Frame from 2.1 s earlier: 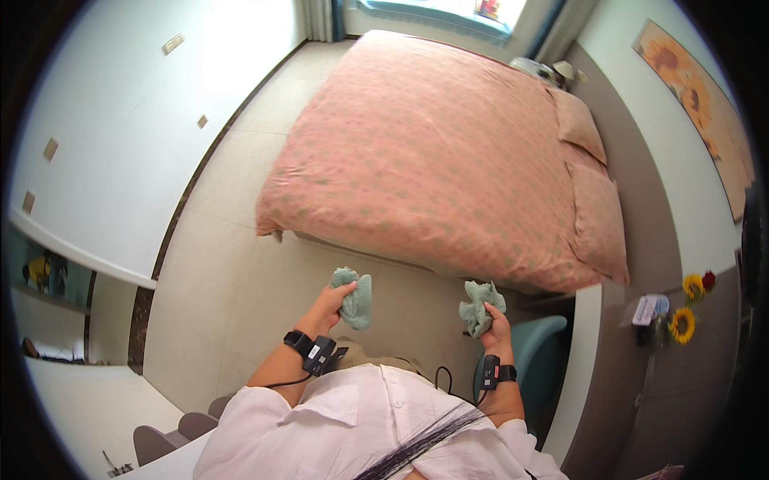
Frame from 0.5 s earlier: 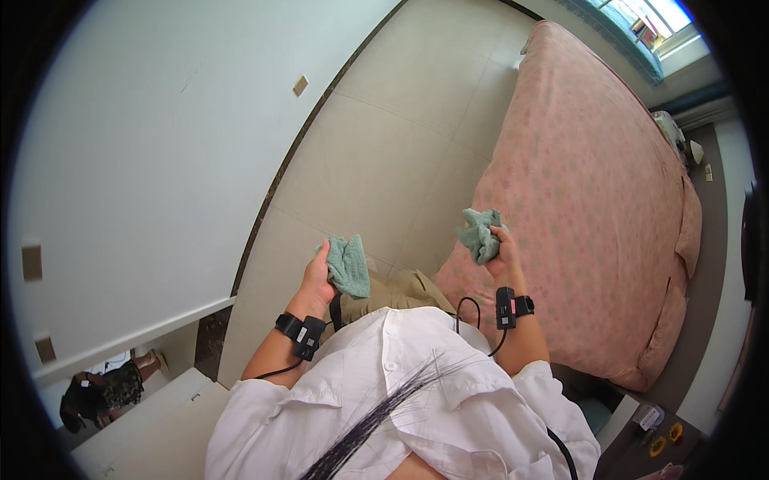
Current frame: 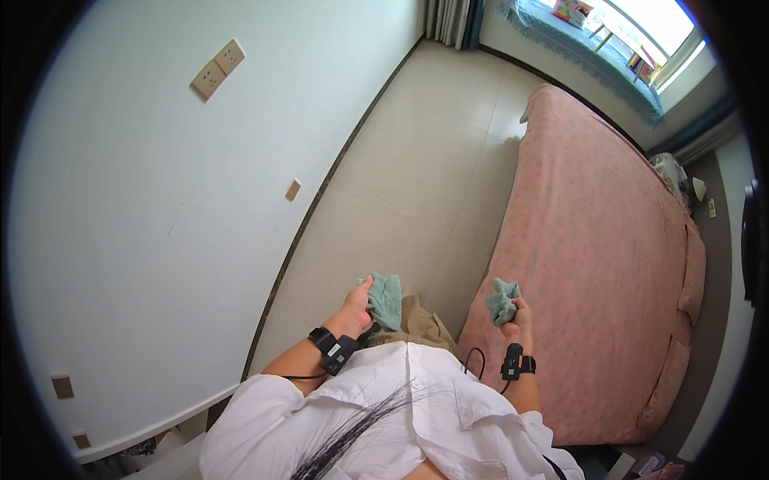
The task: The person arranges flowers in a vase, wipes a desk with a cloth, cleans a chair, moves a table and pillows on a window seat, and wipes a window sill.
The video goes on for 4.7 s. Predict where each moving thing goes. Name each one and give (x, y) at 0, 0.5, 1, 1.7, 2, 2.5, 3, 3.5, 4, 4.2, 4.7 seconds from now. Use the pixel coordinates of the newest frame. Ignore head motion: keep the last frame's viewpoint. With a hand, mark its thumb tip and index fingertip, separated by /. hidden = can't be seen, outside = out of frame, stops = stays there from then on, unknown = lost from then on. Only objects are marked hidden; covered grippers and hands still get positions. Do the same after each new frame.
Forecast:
green cloth: (384, 301) (431, 159) (486, 73) (493, 37) (518, 27) (541, 17) (544, 18) (544, 22) (563, 27) (565, 27) (572, 31)
green cloth: (502, 301) (526, 160) (561, 130) (537, 46) (543, 33) (545, 21) (546, 21) (546, 26) (566, 31) stops
left hand: (369, 276)/(385, 280) (415, 136)/(429, 144) (484, 61)/(485, 67) (488, 28)/(493, 34) (516, 21)/(520, 27) (545, 17)/(546, 23) (544, 17)/(546, 20) (544, 21)/(545, 24) (564, 26)/(563, 29) (565, 26)/(565, 30) (572, 30)/(571, 33)
right hand: (511, 299)/(507, 292) (535, 153)/(530, 152) (567, 127)/(561, 125) (542, 47)/(540, 48) (546, 32)/(543, 34) (542, 15)/(545, 24) (561, 4)/(560, 7) outside outside stops

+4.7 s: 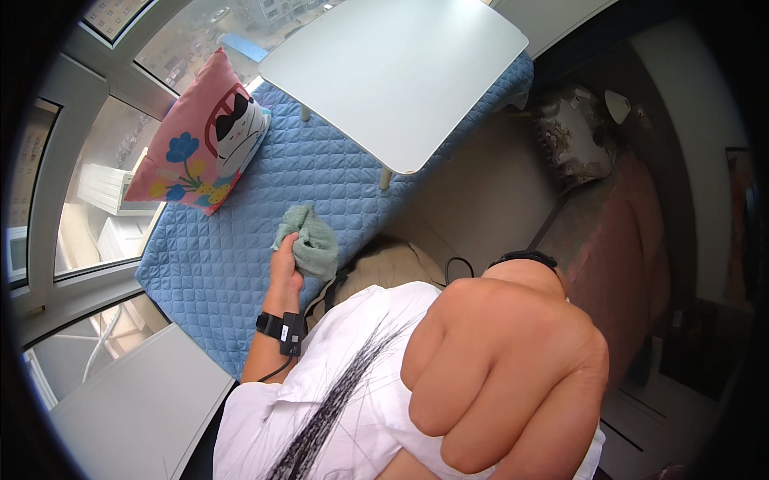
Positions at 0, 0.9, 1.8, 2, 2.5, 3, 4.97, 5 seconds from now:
green cloth: (293, 224) (304, 160) (273, 149) (276, 136) (452, 153) (581, 253) (621, 322) (621, 322)
green cloth: (315, 250) (338, 178) (302, 179) (297, 177) (436, 195) (562, 270) (610, 326) (610, 326)
small white table: (394, 74) (394, 58) (439, 82) (467, 118) (539, 261) (555, 356) (586, 380) (585, 381)
left hand: (295, 233)/(299, 231) (309, 142)/(314, 152) (286, 129)/(283, 135) (294, 123)/(291, 124) (473, 157)/(460, 162) (585, 267)/(572, 266) (622, 328)/(615, 327) (622, 328)/(614, 327)
right hand: outside (487, 11)/(490, 16) (560, 94)/(555, 109) (588, 163)/(580, 178) (578, 352)/(560, 358) (518, 446)/(504, 442) (535, 439)/(533, 441) (536, 439)/(533, 440)

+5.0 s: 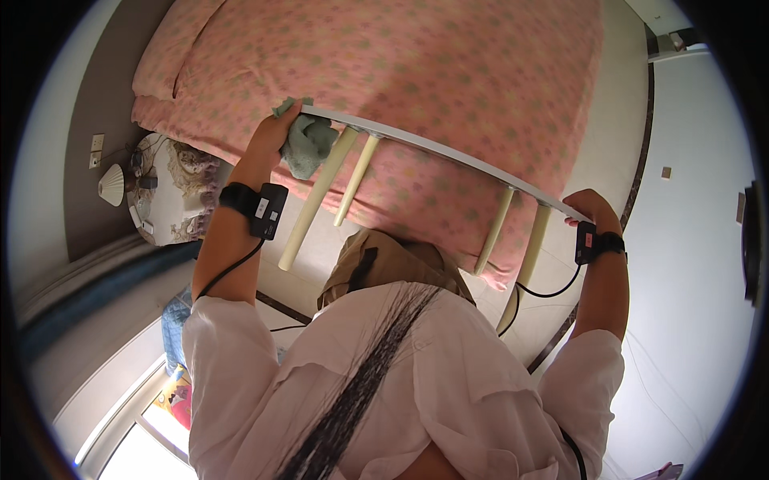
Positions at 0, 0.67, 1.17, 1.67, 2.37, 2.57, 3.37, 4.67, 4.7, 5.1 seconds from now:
green cloth: (290, 110) (254, 201) (294, 393) (331, 431) (374, 457) (375, 456) (357, 459) (310, 461) (306, 459) (251, 429)
green cloth: (308, 144) (279, 217) (308, 386) (334, 423) (371, 450) (372, 450) (357, 454) (321, 457) (317, 456) (266, 428)
small white table: (441, 157) (441, 149) (379, 179) stops
pink cat and flower pillow: (323, 473) (323, 473) (323, 473) (323, 473) (323, 473) (323, 473) (323, 473) (291, 457) (287, 455) (239, 417)
left hand: (299, 103)/(308, 111) (248, 199)/(261, 193) (288, 391)/(291, 382) (329, 435)/(328, 428) (371, 458)/(372, 456) (372, 458)/(373, 457) (351, 459)/(356, 461) (307, 459)/(307, 456) (304, 457)/(303, 454) (251, 425)/(251, 423)
right hand: (566, 203)/(567, 209) (559, 214)/(556, 201) (385, 273)/(375, 265) (283, 394)/(281, 391) (294, 448)/(295, 447) (297, 451)/(299, 450) (309, 459)/(290, 457) (263, 438)/(253, 428) (259, 435)/(250, 424) (217, 385)/(211, 366)

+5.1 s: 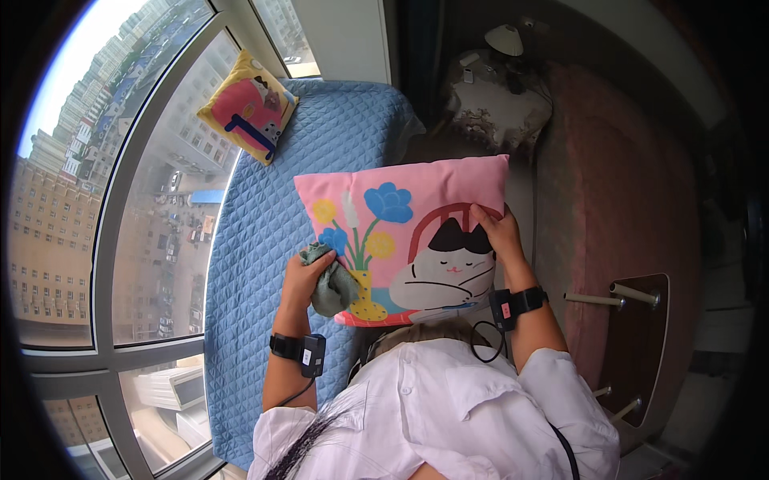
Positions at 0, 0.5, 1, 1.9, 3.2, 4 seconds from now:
green cloth: (316, 254) (467, 136) (564, 125) (595, 166) (522, 150) (340, 224)
green cloth: (334, 288) (465, 166) (557, 139) (588, 173) (526, 168) (363, 223)
pink cat and flower pillow: (405, 242) (529, 177) (592, 170) (607, 202) stops
left hand: (332, 256)/(332, 255) (479, 146)/(475, 146) (570, 134)/(566, 134) (598, 173)/(596, 173) (531, 154)/(526, 155) (344, 216)/(335, 219)
right hand: (474, 208)/(482, 198) (574, 189)/(575, 197) (616, 203)/(613, 211) (617, 227)/(610, 239) (562, 151)/(560, 148) (384, 138)/(379, 141)

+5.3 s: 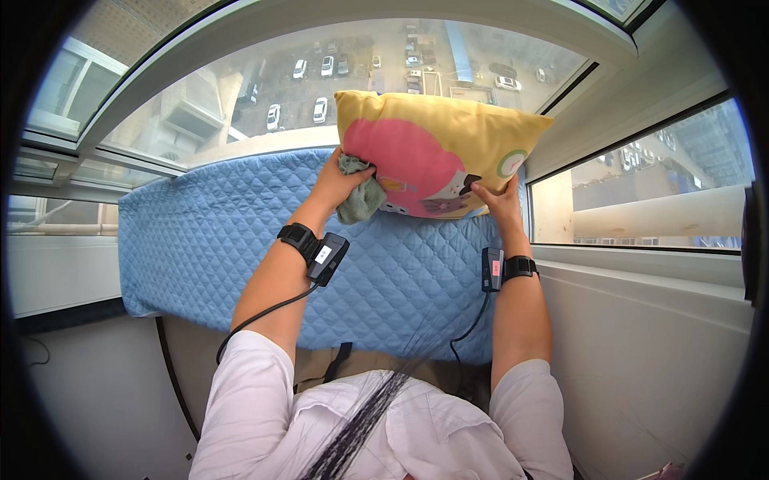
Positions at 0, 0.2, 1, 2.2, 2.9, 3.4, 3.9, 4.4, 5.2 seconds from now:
green cloth: (352, 167) (340, 188) (365, 327) outside outside outside outside outside outside
green cloth: (362, 199) (349, 221) (344, 353) outside outside outside outside outside outside
yellow cartoon pillow: (435, 156) (431, 175) (413, 388) outside outside outside outside outside hidden
left hand: (374, 170)/(361, 145) (362, 189)/(354, 167) (378, 342)/(376, 334) outside outside outside outside outside outside/(275, 478)
right hand: (471, 188)/(502, 162) (470, 211)/(497, 190) (445, 411)/(475, 406) outside outside outside outside outside (325, 401)/(322, 404)

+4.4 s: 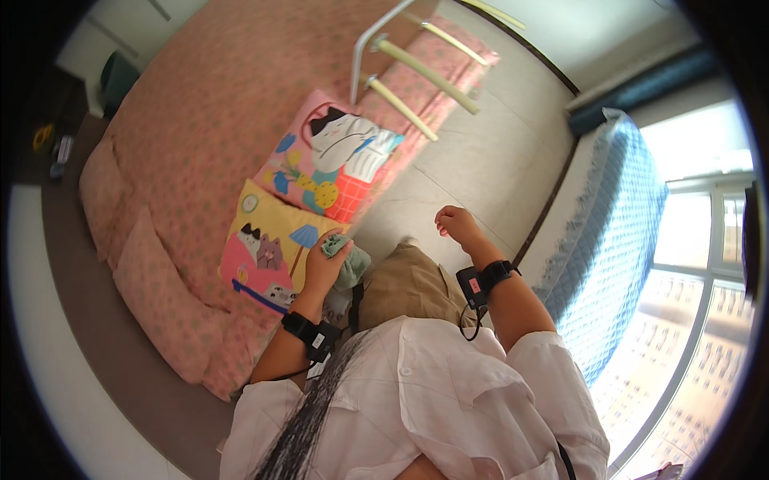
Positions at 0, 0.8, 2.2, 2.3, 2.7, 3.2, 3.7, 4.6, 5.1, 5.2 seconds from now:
green cloth: (335, 245) (560, 264) (569, 358) (572, 363) (592, 348) (594, 321) (631, 269) (641, 231) (620, 227) (620, 248)
green cloth: (350, 269) (550, 281) (564, 359) (568, 363) (585, 349) (583, 332) (622, 280) (632, 238) (613, 229) (617, 247)
blue quilted cover: (607, 246) (607, 246) (588, 359) (593, 357) (606, 336) (620, 316) (655, 292) (630, 261) (631, 263) (636, 264)
left hand: (351, 244)/(343, 233) (565, 275)/(563, 264) (564, 368)/(563, 365) (568, 372)/(565, 370) (592, 357)/(581, 356) (594, 331)/(588, 328) (632, 277)/(630, 273) (642, 237)/(640, 233) (618, 236)/(617, 232) (616, 261)/(613, 263)
right hand: (440, 220)/(435, 223) (554, 339)/(555, 336) (525, 395)/(521, 401) (540, 386)/(536, 389) (572, 349)/(576, 345) (568, 391)/(558, 405) (590, 353)/(587, 353) (584, 332)/(574, 340) (589, 311)/(583, 317) (593, 304)/(590, 311)

